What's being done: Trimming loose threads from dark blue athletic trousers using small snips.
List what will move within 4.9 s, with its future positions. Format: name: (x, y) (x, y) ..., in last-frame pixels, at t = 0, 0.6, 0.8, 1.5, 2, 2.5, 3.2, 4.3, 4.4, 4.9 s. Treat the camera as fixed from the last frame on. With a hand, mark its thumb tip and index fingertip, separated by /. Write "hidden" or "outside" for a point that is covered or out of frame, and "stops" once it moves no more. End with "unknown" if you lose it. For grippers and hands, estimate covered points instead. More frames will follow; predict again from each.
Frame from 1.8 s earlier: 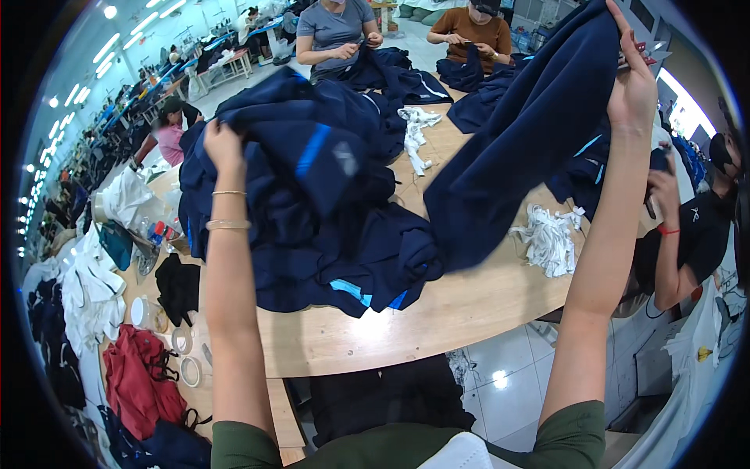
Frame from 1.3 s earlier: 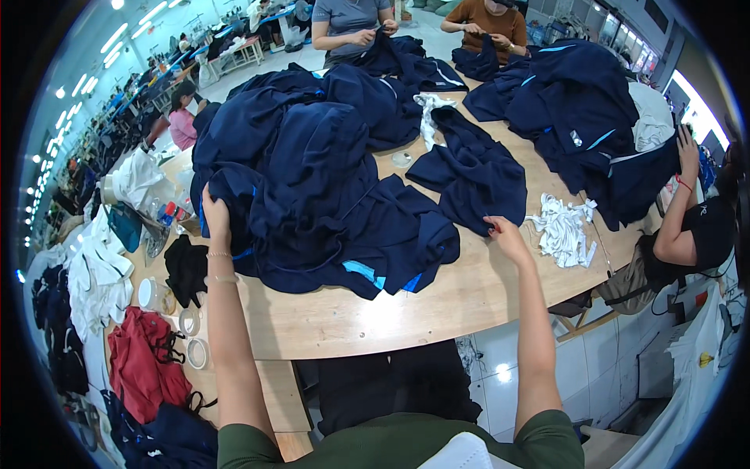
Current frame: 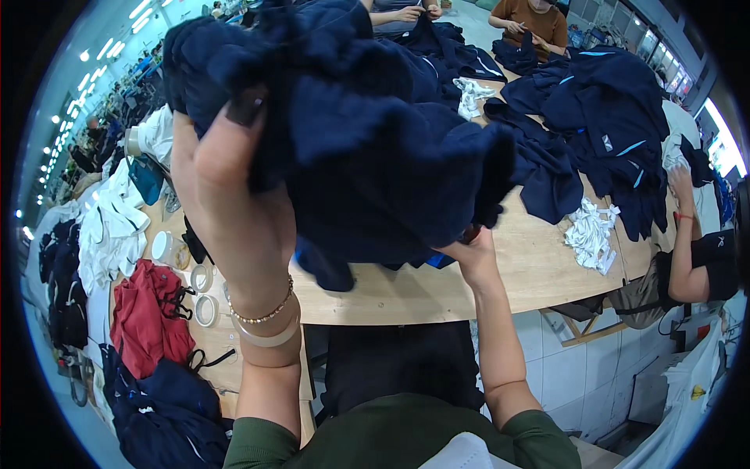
dark blue athletic trousers: (352, 152) (415, 265) (413, 271) (406, 287) (399, 295) (383, 271) (435, 240) (391, 273) (386, 276) (398, 277)
red-handled thread snips: (471, 233) (502, 221) (417, 270) (459, 249) (534, 202) (601, 156) (589, 107) (463, 275) (430, 278) (410, 209)
left hand: (258, 116)/(249, 77) (320, 269)/(314, 255) (362, 277)/(350, 260) (369, 294)/(361, 288) (340, 316)/(334, 297) (249, 269)/(244, 259) (358, 247)/(353, 233) (347, 302)/(342, 287) (349, 285)/(339, 274) (369, 270)/(375, 263)
right hand: (437, 235)/(450, 197) (485, 223)/(480, 221) (413, 266)/(410, 254) (442, 251)/(428, 229) (477, 238)/(480, 237) (568, 175)/(572, 173) (555, 126)/(559, 128) (456, 277)/(451, 268) (424, 280)/(420, 259) (399, 221)/(402, 223)

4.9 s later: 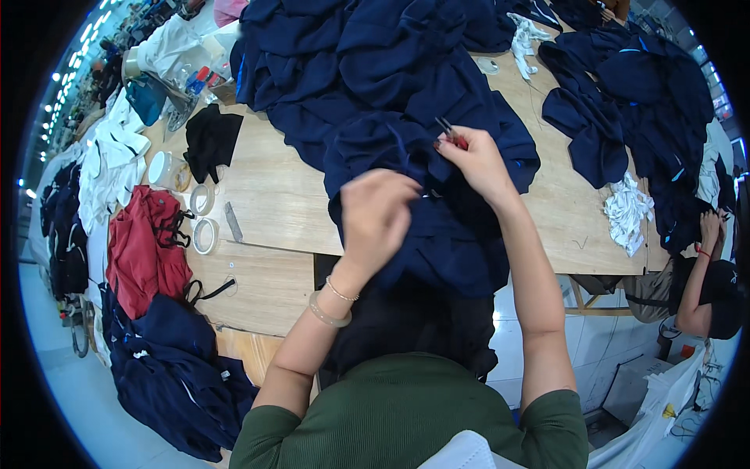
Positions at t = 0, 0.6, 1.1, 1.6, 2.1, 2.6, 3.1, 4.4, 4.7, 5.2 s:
dark blue athletic trousers: (428, 211) (456, 188) (460, 197) (449, 188) (454, 182) (432, 192) (449, 201) (440, 221) (441, 223) (444, 226)
red-handled thread snips: (452, 135) (509, 76) (521, 68) (521, 60) (510, 63) (501, 219) (595, 144) (509, 216) (492, 211) (480, 206)
left hand: (400, 199)/(409, 191) (426, 194)/(424, 190) (422, 135)/(414, 135) (522, 345)/(544, 326) (445, 201)/(456, 180) (391, 199)/(401, 190) (342, 181)/(360, 156) (437, 208)/(441, 196) (440, 205)/(447, 194) (443, 205)/(450, 195)
right hand: (438, 146)/(440, 149) (492, 80)/(489, 76) (508, 78)/(505, 78) (503, 67)/(500, 71) (502, 70)/(498, 69) (497, 228)/(488, 204) (566, 145)/(563, 147) (495, 221)/(506, 206) (481, 218)/(497, 204) (473, 212)/(490, 199)

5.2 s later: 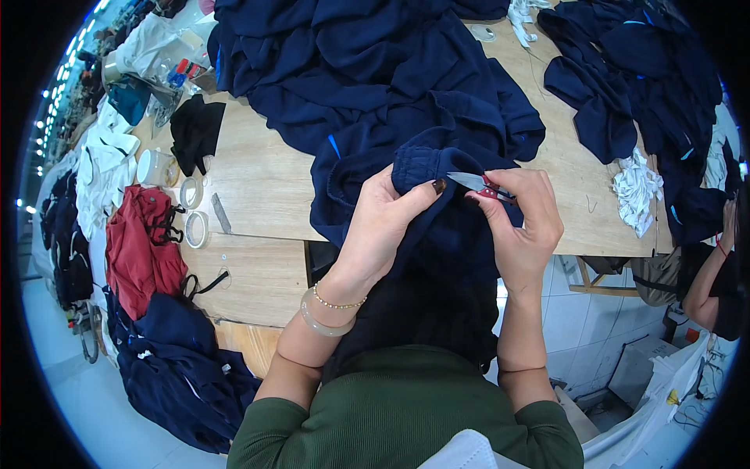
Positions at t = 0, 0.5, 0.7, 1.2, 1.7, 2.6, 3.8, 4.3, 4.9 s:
dark blue athletic trousers: (439, 209) (441, 207) (442, 207) (436, 193) (436, 187) (404, 166) (412, 199) (429, 210) (424, 214)
red-handled thread snips: (480, 185) (479, 185) (477, 185) (492, 192) (572, 163) (497, 174) (473, 165) (468, 193) (463, 196)
left hand: (437, 186)/(445, 174) (438, 184)/(446, 173) (437, 186)/(445, 173) (440, 202)/(443, 186) (437, 208)/(436, 196) (449, 217)/(439, 204) (413, 186)/(416, 180) (426, 187)/(427, 162) (426, 186)/(426, 160)
right hand: (472, 192)/(491, 178) (474, 191)/(491, 177) (474, 191)/(490, 178) (462, 193)/(460, 165) (540, 145)/(533, 147) (464, 179)/(466, 180) (476, 168)/(470, 160) (465, 200)/(474, 183) (462, 205)/(471, 188)

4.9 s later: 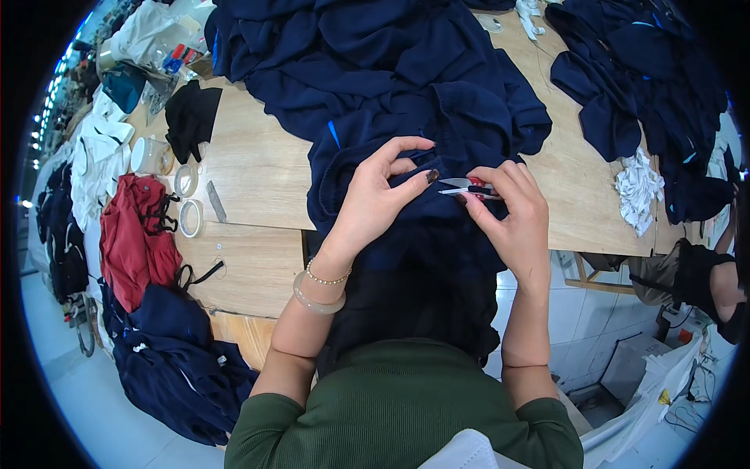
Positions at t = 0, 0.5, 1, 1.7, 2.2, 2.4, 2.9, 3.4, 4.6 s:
red-handled thread snips: (469, 188) (498, 183) (522, 170) (448, 195) (465, 170) (461, 160) (464, 186) (460, 181) (475, 190)
left hand: (431, 176)/(431, 149) (429, 173)/(431, 151) (417, 165)/(424, 149) (416, 165)/(423, 149) (431, 195)/(428, 175) (424, 180)/(424, 173) (417, 172)/(422, 174) (420, 163)/(422, 166) (428, 196)/(429, 161)
right hand: (467, 197)/(477, 180) (470, 189)/(476, 169) (494, 167)/(487, 168) (449, 191)/(447, 179) (443, 177)/(445, 184) (450, 171)/(454, 163) (466, 194)/(481, 184) (467, 188)/(480, 183) (471, 198)/(484, 183)

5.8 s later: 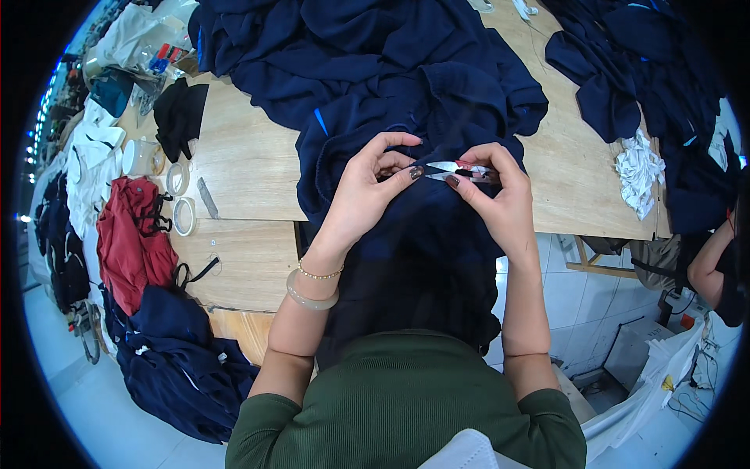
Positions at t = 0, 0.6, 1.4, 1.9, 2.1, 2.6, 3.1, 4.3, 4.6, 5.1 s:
dark blue athletic trousers: (424, 202) (433, 198) (440, 197) (427, 191) (422, 191) (425, 191) (420, 192) stops
red-handled thread snips: (459, 171) (453, 153) (485, 142) (489, 166) (477, 168) (490, 147) (462, 136) (459, 160) (464, 158) (452, 163)
left hand: (416, 174)/(418, 143) (433, 176)/(426, 161) (447, 172)/(446, 156) (424, 157)/(425, 132) (417, 152)/(414, 135) (413, 165)/(432, 147) (412, 174)/(425, 137) (422, 153)/(433, 145) stops
right hand: (455, 180)/(466, 166) (448, 160)/(460, 150) (489, 155)/(494, 134) (485, 174)/(495, 163) (475, 177)/(487, 163) (486, 157)/(487, 142) (433, 152)/(437, 150) (458, 170)/(476, 158) (463, 169)/(481, 156) (456, 173)/(471, 160)

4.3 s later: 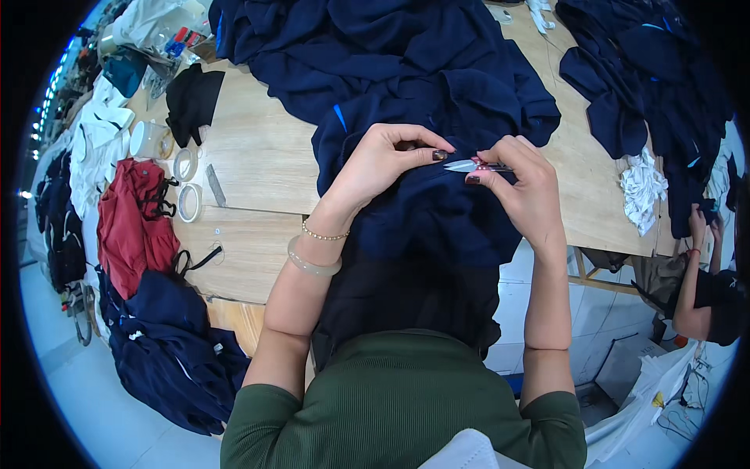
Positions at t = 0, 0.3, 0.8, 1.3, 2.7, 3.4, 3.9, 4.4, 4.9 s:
red-handled thread snips: (473, 165) (478, 164) (467, 168) (491, 159) (484, 157) (485, 153) (468, 154) (520, 136) (561, 137)
left hand: (438, 157)/(449, 149) (440, 157)/(449, 150) (439, 162)/(449, 155) (429, 164)/(438, 130) (433, 159)/(436, 123) stops
right hand: (473, 175)/(490, 164) (476, 174)/(495, 163) (470, 178)/(485, 166) (486, 169)/(502, 156) (475, 169)/(492, 152) (472, 168)/(493, 143) (464, 169)/(479, 141) (506, 137)/(511, 123) (535, 124)/(526, 127)

